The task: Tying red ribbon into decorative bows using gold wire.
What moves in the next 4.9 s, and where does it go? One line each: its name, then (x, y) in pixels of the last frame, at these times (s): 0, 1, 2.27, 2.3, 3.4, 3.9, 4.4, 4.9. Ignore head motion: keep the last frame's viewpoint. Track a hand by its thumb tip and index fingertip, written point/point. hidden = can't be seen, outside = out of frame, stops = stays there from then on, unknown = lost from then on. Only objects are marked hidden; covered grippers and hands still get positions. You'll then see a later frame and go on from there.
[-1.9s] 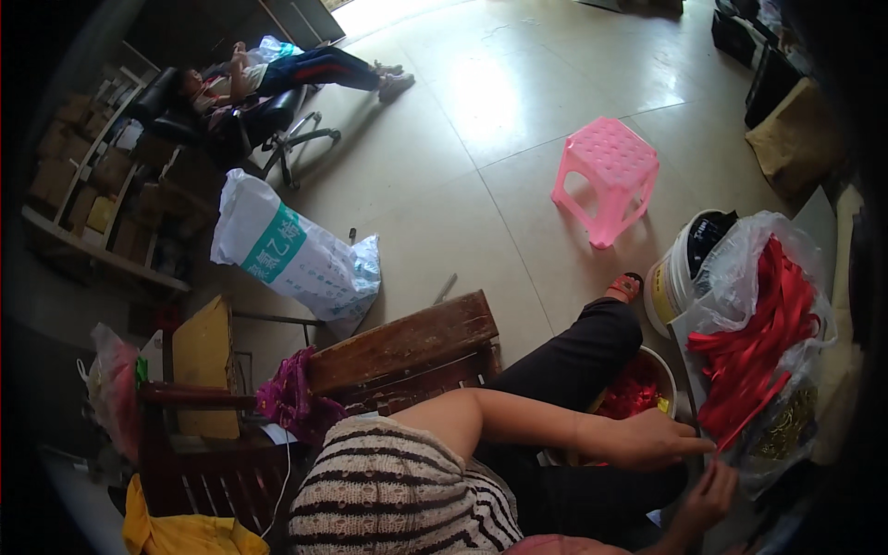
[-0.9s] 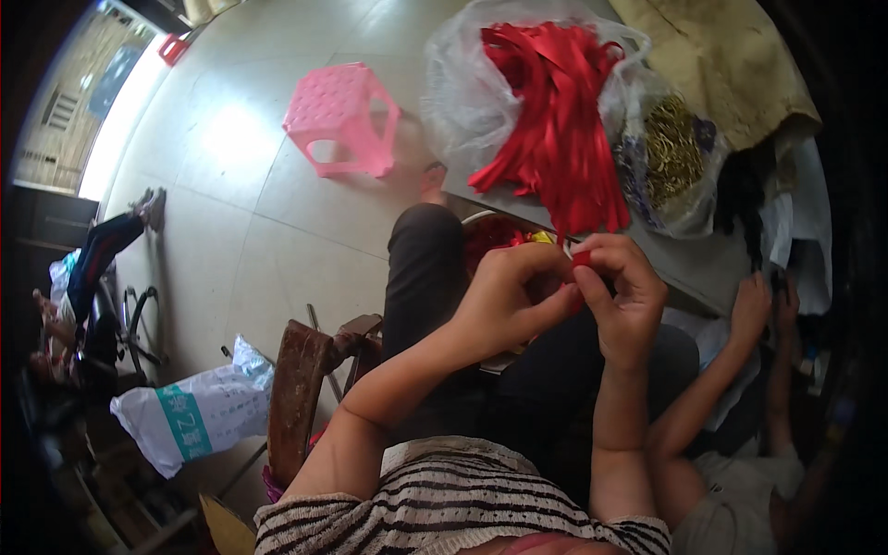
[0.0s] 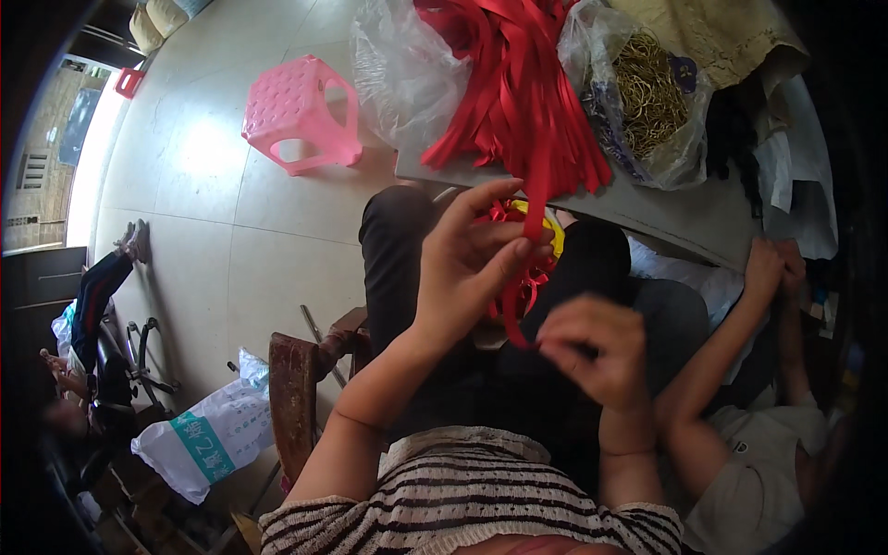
red satin ribbon: (524, 271) (604, 251) (563, 280) (567, 280) (527, 278) (547, 321) (545, 302) (559, 292)
left hand: (525, 244)/(514, 190) (552, 296)/(572, 267) (532, 284)/(530, 232) (526, 272)/(516, 225) (511, 245)/(514, 249) (553, 319)/(560, 299) (538, 300)/(546, 289) (554, 293)/(554, 281)
right hand: (536, 358)/(540, 350) (648, 211)/(663, 211) (558, 298)/(563, 278) (559, 302)/(565, 284) (563, 322)/(569, 304) (566, 310)/(569, 297) (582, 298)/(581, 289) (659, 129)/(661, 125)

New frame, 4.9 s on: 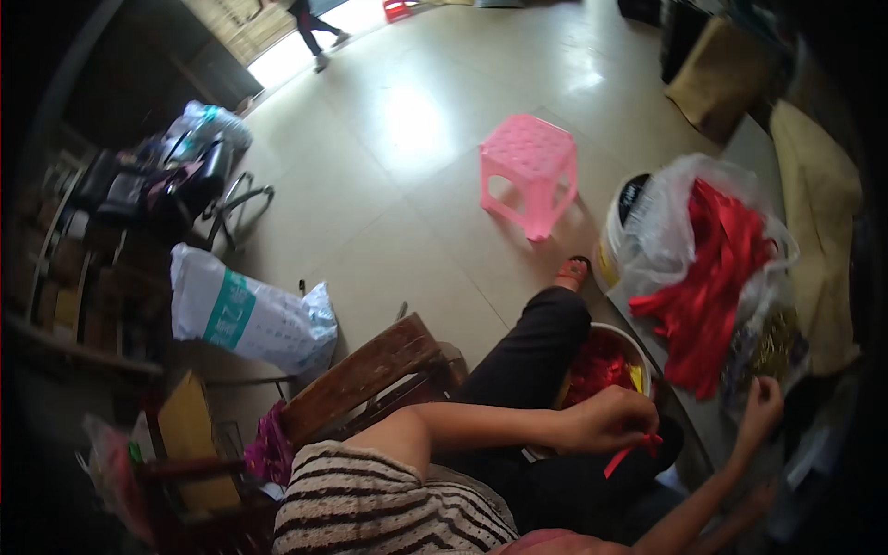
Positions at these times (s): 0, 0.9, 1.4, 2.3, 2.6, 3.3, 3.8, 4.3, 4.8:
red satin ribbon: (644, 443) (665, 433) (651, 413) (641, 423) (639, 431) (618, 458) (652, 456) (645, 460) (637, 484)
gold wire tie: hidden hidden (672, 431) (661, 418) (653, 430) (633, 458) hidden hidden hidden
left hand: (640, 441)/(647, 433) (661, 427)/(674, 417) (654, 430)/(657, 426) (640, 435)/(643, 430) (636, 434)/(640, 425) (611, 464)/(618, 448) (634, 464)/(647, 449) (635, 463)/(641, 459) (622, 484)/(622, 490)
right hand: (758, 381)/(761, 379) (722, 411)/(730, 409) (679, 458)/(680, 451) (654, 432)/(660, 426) (645, 452)/(650, 446) (612, 468)/(624, 469) (658, 466)/(659, 457) (648, 471)/(644, 461) (655, 455)/(654, 459)

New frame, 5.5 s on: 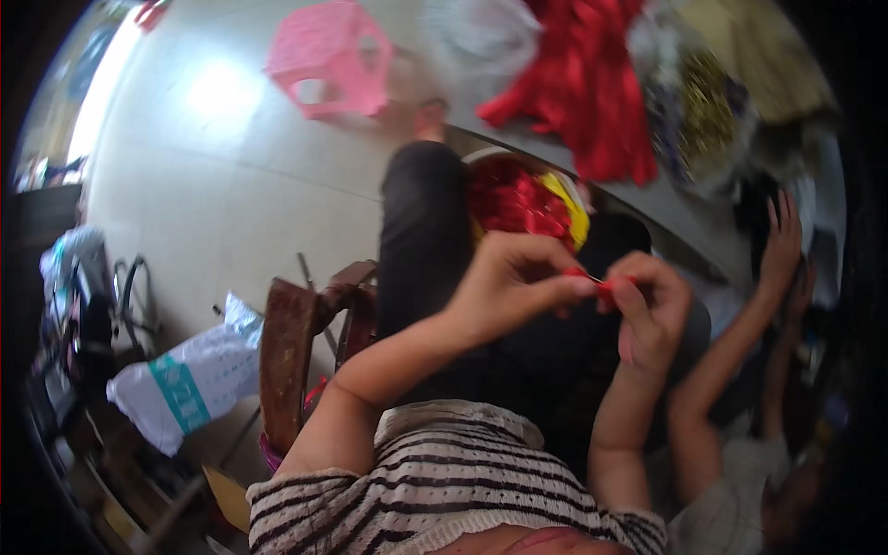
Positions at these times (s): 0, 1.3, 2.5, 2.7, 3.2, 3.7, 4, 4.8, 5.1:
red satin ribbon: (599, 284) (594, 289) (602, 265) (596, 260) (605, 291) (603, 290) (572, 267) hidden hidden
left hand: (586, 288)/(580, 287) (580, 301)/(570, 301) (608, 277)/(608, 260) (604, 273)/(606, 258) (599, 280)/(578, 290) (600, 307)/(588, 295) (588, 281)/(581, 273) (563, 265)/(549, 248) (551, 244)/(537, 234)
right hand: (616, 282)/(618, 283) (612, 277)/(623, 280) (621, 279)/(617, 272) (611, 284)/(605, 284) (618, 286)/(622, 288) (618, 285)/(617, 281) (583, 289)/(591, 281) (634, 158)/(638, 137) (645, 136)/(649, 140)

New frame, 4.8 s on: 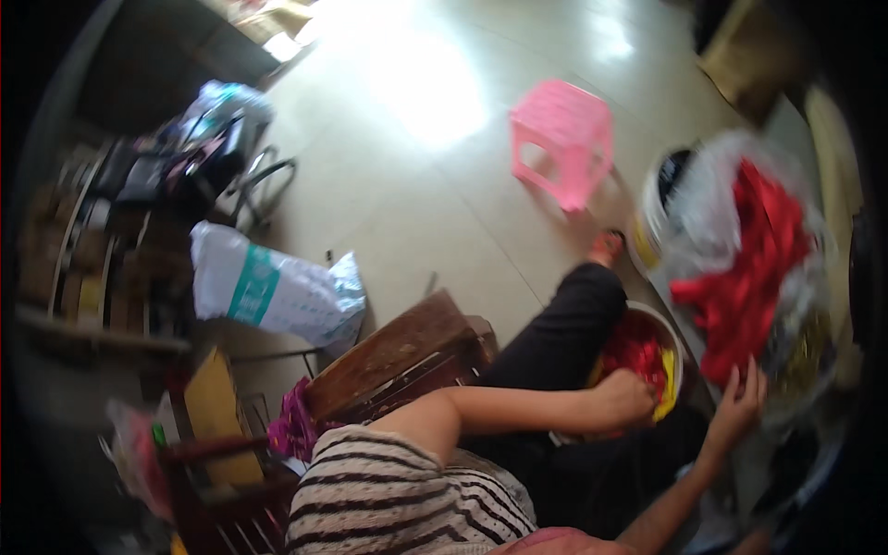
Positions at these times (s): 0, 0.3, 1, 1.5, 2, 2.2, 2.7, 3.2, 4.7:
red satin ribbon: hidden hidden (735, 390) (711, 414) (703, 424) (710, 431) (697, 416) (670, 427) (693, 427)
left hand: (643, 424)/(642, 407) (642, 405)/(638, 392) (725, 416)/(706, 424) (700, 417)/(705, 417) (695, 418)/(699, 431) (684, 427)/(690, 433) (673, 430)/(701, 400) (682, 405)/(697, 391) (669, 448)/(703, 384)
right hand: (738, 373)/(749, 358) (754, 360)/(754, 364) (716, 429)/(723, 423) (707, 420)/(718, 420) (721, 417)/(729, 416) (740, 423)/(754, 422) (680, 432)/(705, 421) (686, 448)/(692, 444) (707, 425)/(716, 430)

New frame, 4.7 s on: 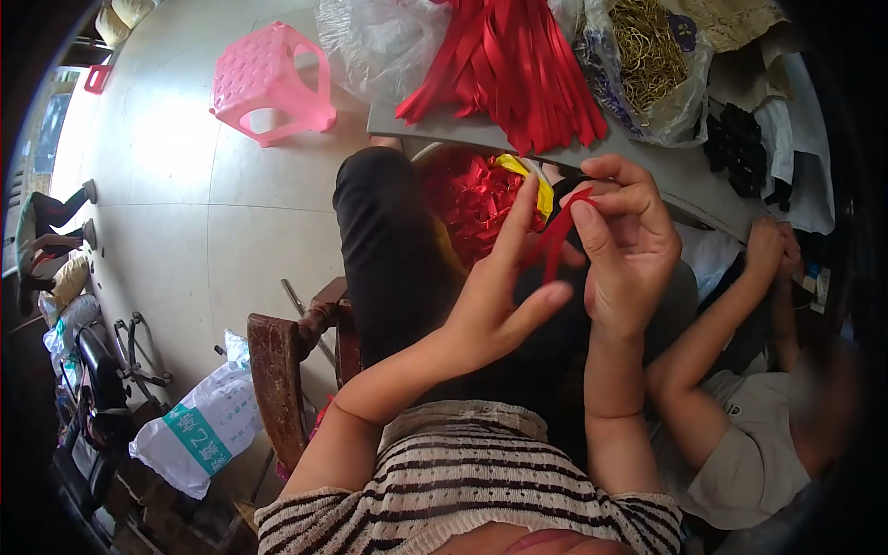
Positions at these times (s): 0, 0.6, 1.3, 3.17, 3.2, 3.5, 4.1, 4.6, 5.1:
red satin ribbon: (559, 229) (548, 223) (537, 272) (531, 289) (533, 288) (529, 285) (552, 285) (527, 242) (530, 252)
gold wire tie: hidden hidden hidden hidden hidden hidden (582, 264) (552, 249) (550, 282)
left hand: (553, 271)/(526, 175) (530, 265)/(542, 205) (533, 285)/(537, 263) (534, 287)/(531, 274) (535, 288)/(532, 275) (532, 283)/(530, 274) (554, 290)/(555, 273) (537, 249)/(535, 233) (533, 255)/(532, 242)
right hand: (575, 212)/(592, 209) (544, 255)/(556, 224) (547, 286)/(547, 269) (549, 304)/(553, 281) (551, 302)/(555, 279) (649, 119)/(656, 113) (596, 278)/(609, 267) (556, 256)/(563, 245) (554, 261)/(559, 245)

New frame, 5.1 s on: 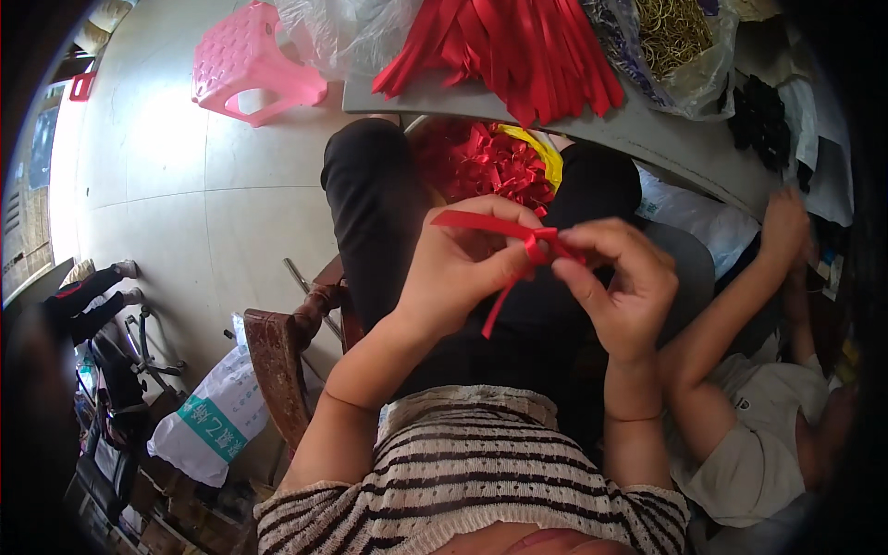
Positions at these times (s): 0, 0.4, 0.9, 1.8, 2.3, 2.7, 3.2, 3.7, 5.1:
red satin ribbon: (536, 243) (538, 319) (555, 293) (550, 297) (558, 332) (556, 272) (558, 275) (562, 275) (540, 280)
gold wire tie: (559, 276) (557, 301) (571, 284) (575, 313) (556, 295) (556, 262) (564, 263) (560, 262) hidden
left hand: (539, 247)/(538, 231) (543, 322)/(546, 304) (540, 305)/(536, 283) (543, 311)/(548, 289) (541, 356)/(555, 341) (547, 283)/(543, 271) (544, 288)/(544, 279) (546, 286)/(547, 271) (542, 291)/(506, 293)
right hand: (564, 254)/(569, 235) (550, 316)/(561, 312) (551, 309)/(565, 297) (583, 309)/(558, 282) (549, 266)/(558, 258) (566, 272)/(581, 267) (575, 264)/(578, 267) (569, 272)/(574, 276) (559, 294)/(570, 278)

